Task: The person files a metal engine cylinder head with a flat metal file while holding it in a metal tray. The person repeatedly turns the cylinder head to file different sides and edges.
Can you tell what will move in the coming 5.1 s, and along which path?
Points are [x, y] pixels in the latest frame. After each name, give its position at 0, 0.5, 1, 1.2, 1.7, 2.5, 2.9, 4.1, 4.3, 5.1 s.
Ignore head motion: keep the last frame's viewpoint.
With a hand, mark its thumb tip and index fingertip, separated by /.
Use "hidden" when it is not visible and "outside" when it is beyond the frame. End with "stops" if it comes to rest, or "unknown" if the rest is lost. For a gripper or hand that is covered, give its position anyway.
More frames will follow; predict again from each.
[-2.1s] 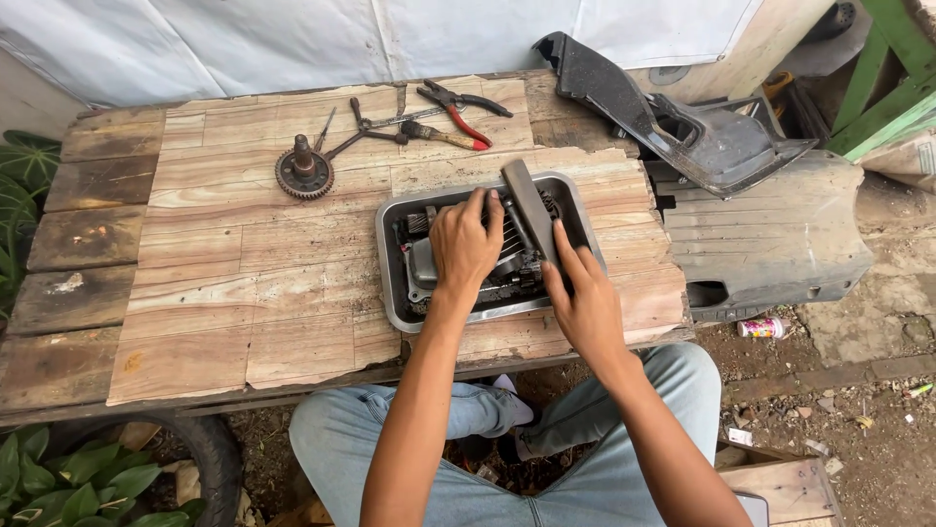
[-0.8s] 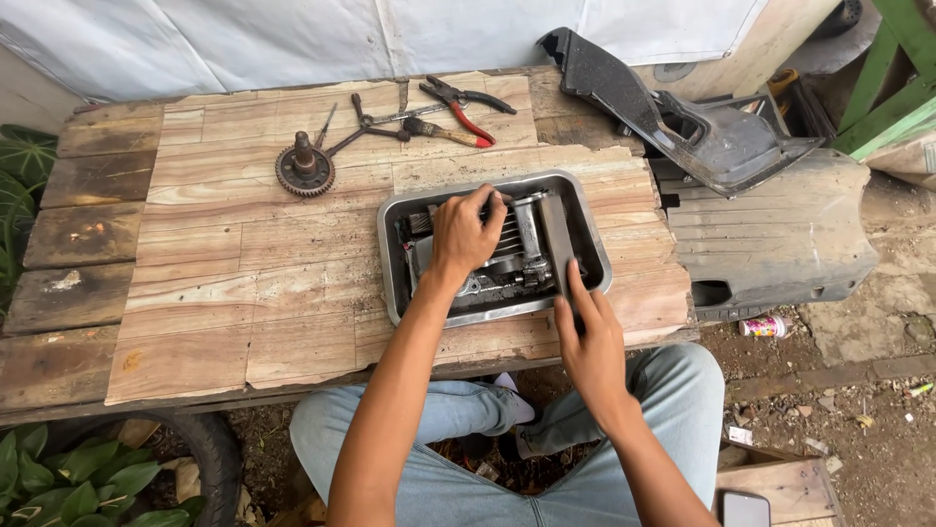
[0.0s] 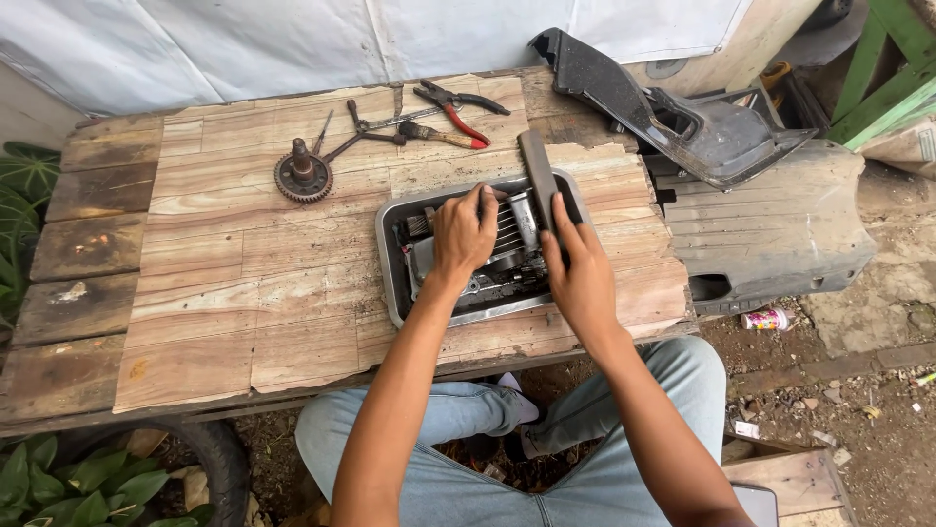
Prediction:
long flat grey file: [547, 195] [547, 191] [534, 200] [539, 197] [557, 204] [609, 203] [579, 187] [530, 200] [531, 203] [530, 216]
left hand: [486, 192]/[492, 215] [486, 192]/[496, 209] [483, 192]/[492, 214] [483, 190]/[490, 215] [482, 190]/[487, 217] [463, 181]/[504, 192] [463, 183]/[504, 191] [467, 186]/[504, 190] [468, 186]/[505, 191] [515, 212]/[507, 198]
right hand: [542, 235]/[549, 195] [542, 232]/[549, 193] [534, 245]/[538, 204] [539, 242]/[545, 200] [549, 246]/[577, 196] [607, 199]/[606, 188] [562, 197]/[592, 157] [526, 220]/[534, 163] [529, 223]/[538, 167] [516, 234]/[534, 191]

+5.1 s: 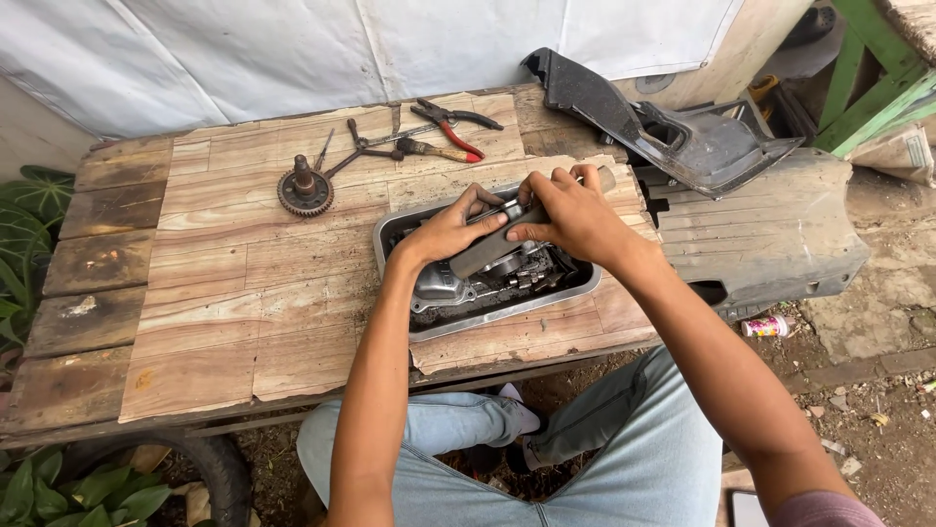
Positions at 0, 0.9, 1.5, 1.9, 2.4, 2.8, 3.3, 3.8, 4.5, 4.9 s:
long flat grey file: [524, 225] [544, 211] [547, 188] [535, 216] [525, 203] [536, 197] [538, 204] [534, 218] [531, 221] [526, 213]
left hand: [508, 221]/[501, 208] [487, 198]/[493, 213] [484, 197]/[486, 214] [479, 196]/[482, 215] [479, 199]/[481, 215] [484, 198]/[482, 180] [484, 195]/[485, 214] stops
right hand: [510, 243]/[526, 201] [538, 214]/[550, 193] [540, 198]/[558, 179] [527, 225]/[540, 201] [521, 218]/[523, 187] [533, 202]/[546, 188] [531, 217]/[538, 192] [532, 222]/[538, 200] [528, 229]/[537, 203] [523, 220]/[532, 193]

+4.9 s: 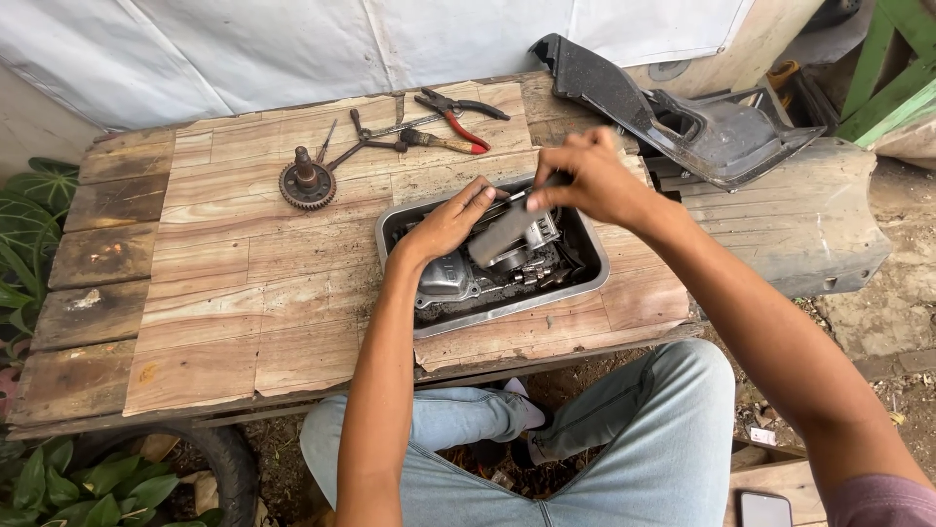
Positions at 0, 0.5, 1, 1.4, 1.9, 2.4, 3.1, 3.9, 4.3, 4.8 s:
long flat grey file: [534, 208] [537, 200] [534, 217] [547, 209] [558, 191] [564, 211] [550, 240] [532, 243] [516, 253] [564, 234]
left hand: [491, 191]/[493, 208] [492, 192]/[492, 209] [488, 191]/[491, 210] [488, 191]/[489, 211] [492, 189]/[506, 196] [496, 197]/[509, 197] [488, 203]/[507, 189] [486, 208]/[494, 168] [489, 214]/[508, 182] [487, 210]/[510, 186]
right hand: [530, 214]/[540, 187] [537, 207]/[546, 180] [530, 224]/[538, 197] [540, 210]/[550, 187] [551, 193]/[571, 178] [543, 240]/[566, 199] [528, 259]/[565, 218] [507, 243]/[555, 216] [489, 248]/[547, 226] [546, 221]/[592, 204]

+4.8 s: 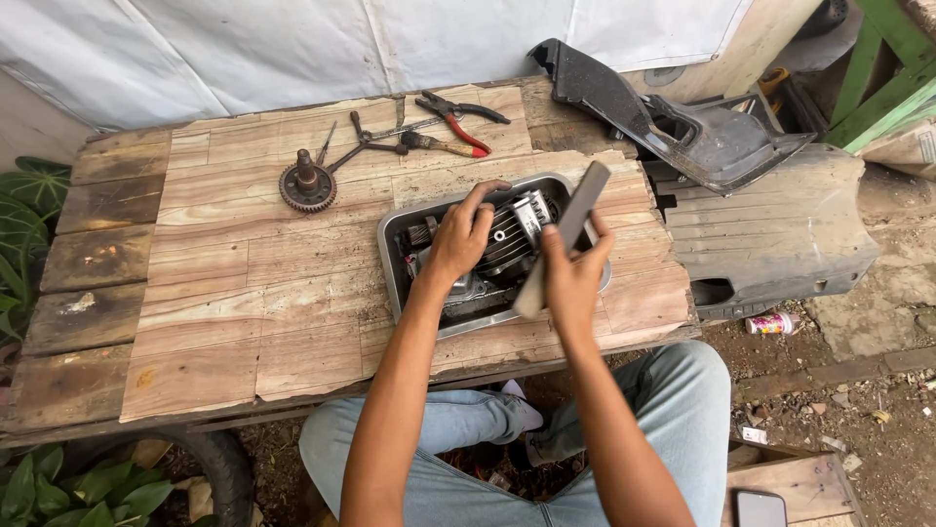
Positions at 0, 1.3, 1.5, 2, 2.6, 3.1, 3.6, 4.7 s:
long flat grey file: [563, 236] [535, 243] [513, 258] [537, 237] [530, 248] [493, 258] [476, 299] [569, 219]
left hand: [486, 211]/[509, 187] [488, 212]/[514, 193] [488, 212]/[514, 194] [485, 211]/[511, 193] [483, 214]/[508, 196] [489, 214]/[517, 194] [487, 212]/[513, 191] [472, 190]/[503, 189]
right hand: [546, 222]/[591, 205] [517, 238]/[584, 209] [493, 259]/[561, 227] [526, 231]/[589, 205] [522, 241]/[580, 217] [480, 257]/[548, 229] [464, 307]/[525, 267] [575, 215]/[574, 219]

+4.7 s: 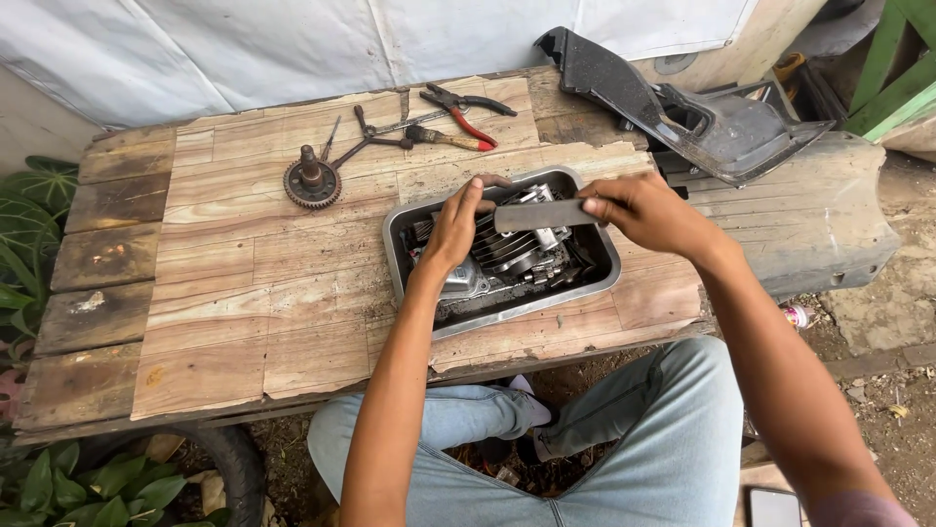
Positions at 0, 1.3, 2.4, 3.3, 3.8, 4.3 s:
long flat grey file: [576, 212] [541, 204] [543, 220] [625, 179] [577, 203] [564, 215]
left hand: [477, 183]/[509, 182] [484, 186]/[498, 198] [483, 184]/[497, 198] [486, 184]/[501, 200] [492, 189]/[500, 205] [528, 272]/[482, 189]
right hand: [583, 208]/[582, 213] [529, 210]/[549, 163] [534, 226]/[552, 178] [627, 163]/[637, 151] [560, 234]/[578, 211] [560, 250]/[581, 208]

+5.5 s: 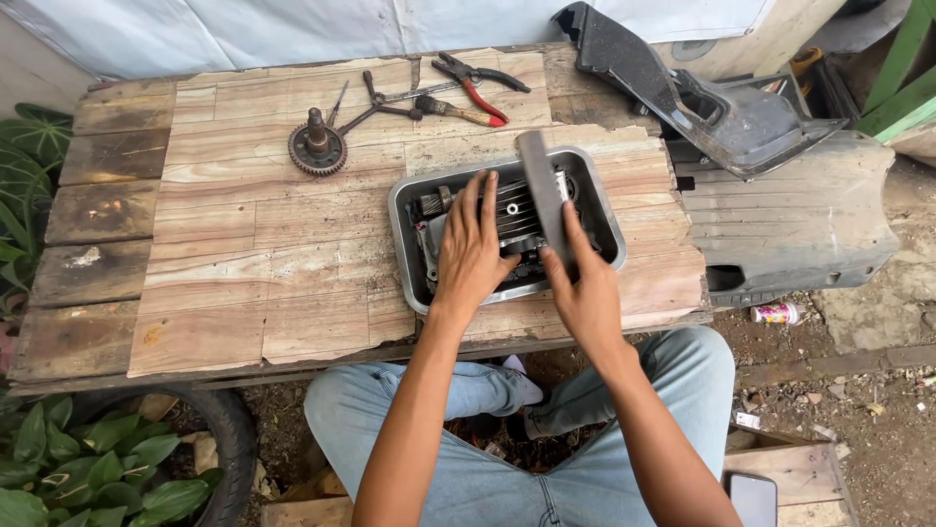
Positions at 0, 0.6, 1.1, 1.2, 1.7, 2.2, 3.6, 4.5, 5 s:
long flat grey file: [550, 206] [573, 223] [582, 199] [579, 200] [563, 200] [556, 186] [564, 181] [559, 194] [558, 189]
finned metal cylinder head: [518, 214] [515, 212] [516, 202] [515, 199] [512, 206] [504, 203] stops
left hand: [513, 254]/[490, 171] [515, 251]/[488, 173] [512, 242]/[488, 168] [511, 235]/[481, 164] [502, 244]/[477, 168] [506, 229]/[458, 175] [488, 221]/[492, 146] [472, 213]/[474, 152] [469, 215]/[472, 153]
right hand: [543, 251]/[566, 200] [566, 261]/[586, 215] [582, 229]/[594, 195] [581, 233]/[591, 200] [560, 237]/[576, 191] [570, 222]/[566, 176] [574, 224]/[576, 178] [566, 234]/[567, 187] [569, 229]/[562, 179]

